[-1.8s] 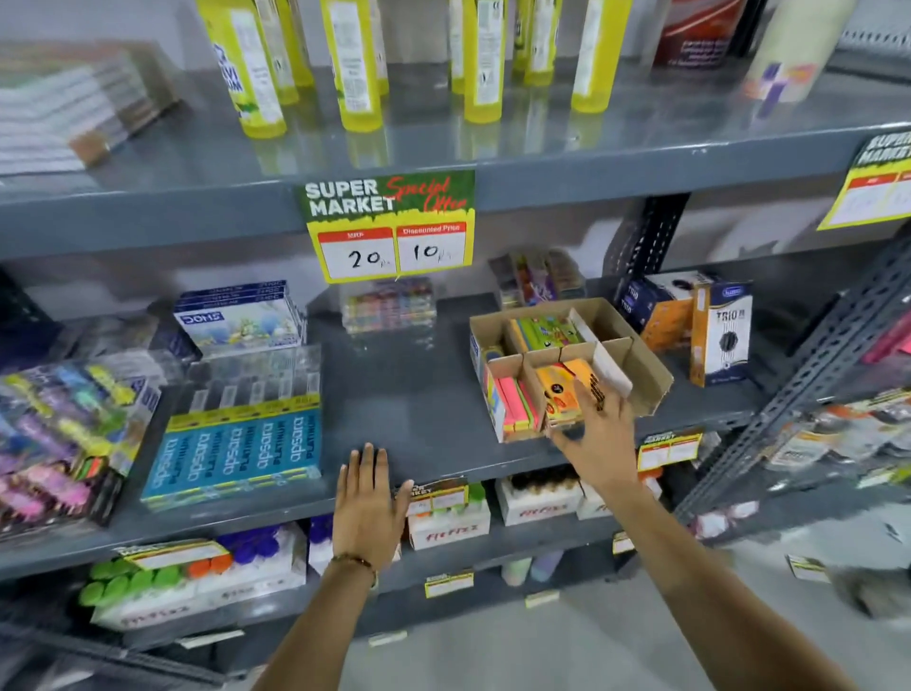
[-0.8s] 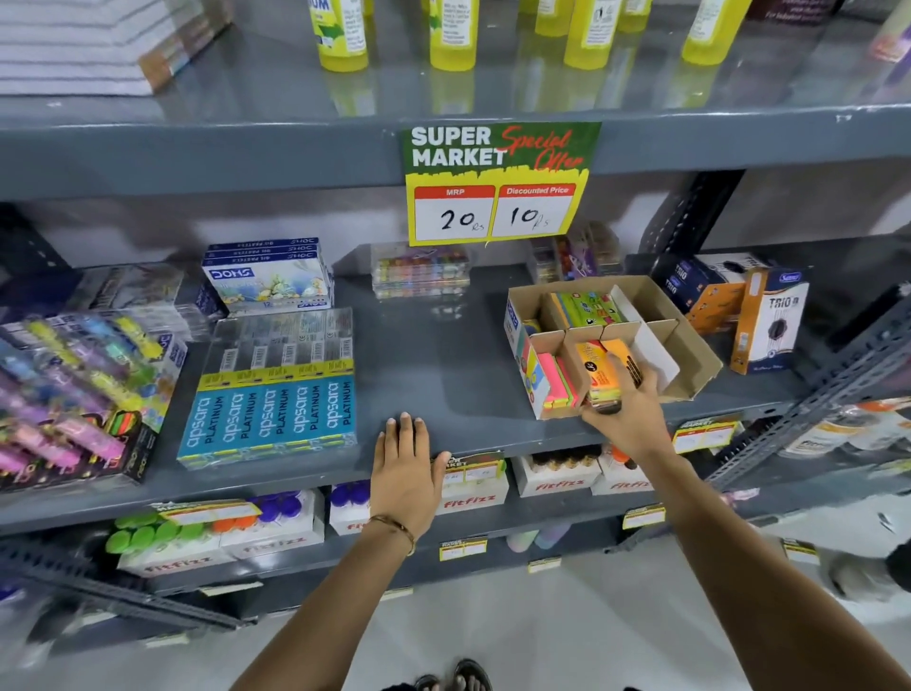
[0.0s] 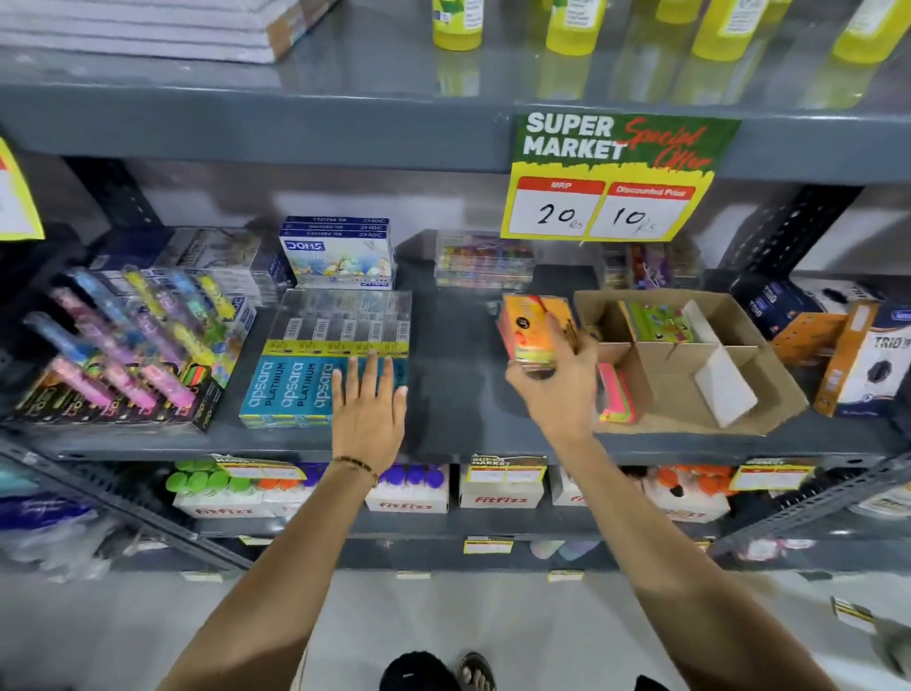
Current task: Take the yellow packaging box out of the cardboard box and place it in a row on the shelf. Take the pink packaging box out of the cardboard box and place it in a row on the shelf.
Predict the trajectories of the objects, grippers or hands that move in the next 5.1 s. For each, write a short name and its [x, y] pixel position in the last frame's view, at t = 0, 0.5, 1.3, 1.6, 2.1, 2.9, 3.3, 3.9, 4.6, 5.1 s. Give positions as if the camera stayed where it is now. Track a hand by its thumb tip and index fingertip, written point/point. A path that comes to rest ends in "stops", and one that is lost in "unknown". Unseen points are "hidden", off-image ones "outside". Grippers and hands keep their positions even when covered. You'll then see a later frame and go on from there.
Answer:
orange packaging box: [537, 323] [519, 325] [451, 413] [451, 413] [451, 413] [451, 413] [451, 413] [451, 413] [451, 413] hidden
yellow packaging box: hidden hidden [517, 334] [521, 345] [522, 410] [526, 409] [526, 409] [526, 409] [526, 409] hidden
pink packaging box: hidden hidden hidden [518, 331] [518, 331] [459, 338] [455, 350] stops
orange packaging box: hidden hidden hidden hidden hidden [522, 339] [519, 340] [449, 404] stops
yellow packaging box: hidden hidden hidden hidden hidden hidden hidden [520, 343] [520, 343] [523, 405]
right hand: [512, 364]/[548, 313] [521, 360]/[518, 317] [530, 367]/[521, 324] [559, 375]/[534, 342] [541, 396]/[534, 364] [496, 377]/[465, 347] [533, 362]/[519, 321] [490, 471]/[458, 429] [550, 367]/[520, 342] [540, 448]/[526, 431]

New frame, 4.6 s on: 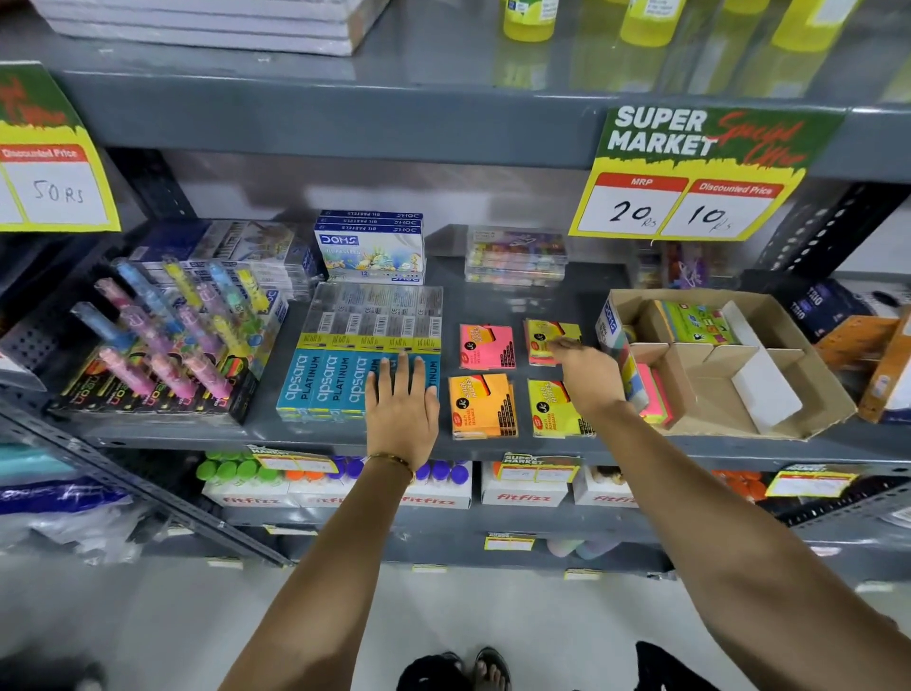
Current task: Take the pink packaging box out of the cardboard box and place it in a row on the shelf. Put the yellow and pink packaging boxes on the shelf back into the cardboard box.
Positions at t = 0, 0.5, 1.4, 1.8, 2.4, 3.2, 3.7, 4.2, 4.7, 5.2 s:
yellow packaging box: [552, 341] [556, 403] [560, 404] [560, 404] [560, 404] [560, 404] [560, 404] [555, 405] [553, 401] [591, 375]
pink packaging box: hidden [552, 343] [485, 334] [484, 337] [588, 326] [710, 396] [710, 398] [723, 403] stops
left hand: [427, 391]/[414, 363] [427, 391]/[415, 363] [426, 390]/[413, 365] [427, 391]/[415, 363] [518, 414]/[504, 400] [543, 422]/[514, 413] [535, 431]/[521, 394] [554, 454]/[515, 391] [534, 452]/[506, 396] [564, 447]/[536, 394]
right hand: [582, 366]/[551, 339] [572, 447]/[559, 429] [457, 345]/[498, 336] [452, 357]/[500, 338] [561, 349]/[600, 334] [675, 412]/[703, 401] [736, 426]/[707, 400] [563, 412]/[578, 388] [527, 418]/[576, 393] [571, 407]/[613, 373]

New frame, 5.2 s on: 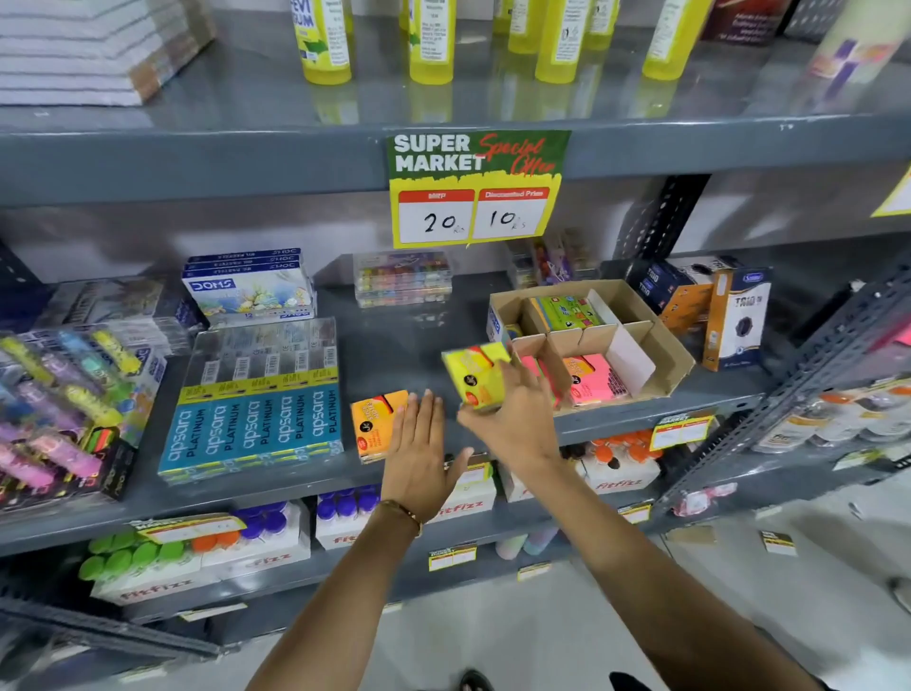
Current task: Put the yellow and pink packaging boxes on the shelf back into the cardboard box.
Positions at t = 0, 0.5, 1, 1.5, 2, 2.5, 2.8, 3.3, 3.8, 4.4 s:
orange packaging box: [380, 423] [380, 423] [380, 423] [380, 423] [380, 423] [381, 418] [384, 422] [417, 395] [593, 358] [582, 363]
yellow packaging box: [480, 375] [590, 364] [586, 369] [586, 369] [593, 371] [593, 371] [593, 371] [593, 371] hidden hidden
left hand: [468, 446]/[436, 403] [492, 425]/[472, 395] [493, 426]/[474, 396] [492, 426]/[474, 397] [422, 416]/[402, 392] [317, 442]/[294, 423] [314, 453]/[295, 421] [361, 434]/[332, 408] [486, 417]/[467, 387] [485, 420]/[465, 390]
right hand: [463, 407]/[498, 369] [571, 390]/[591, 375] [565, 392]/[585, 378] [608, 397]/[585, 372] [539, 380]/[525, 362] [355, 438]/[399, 400] [353, 442]/[402, 404] [395, 423]/[429, 391] [577, 380]/[597, 360] [585, 354]/[598, 336]

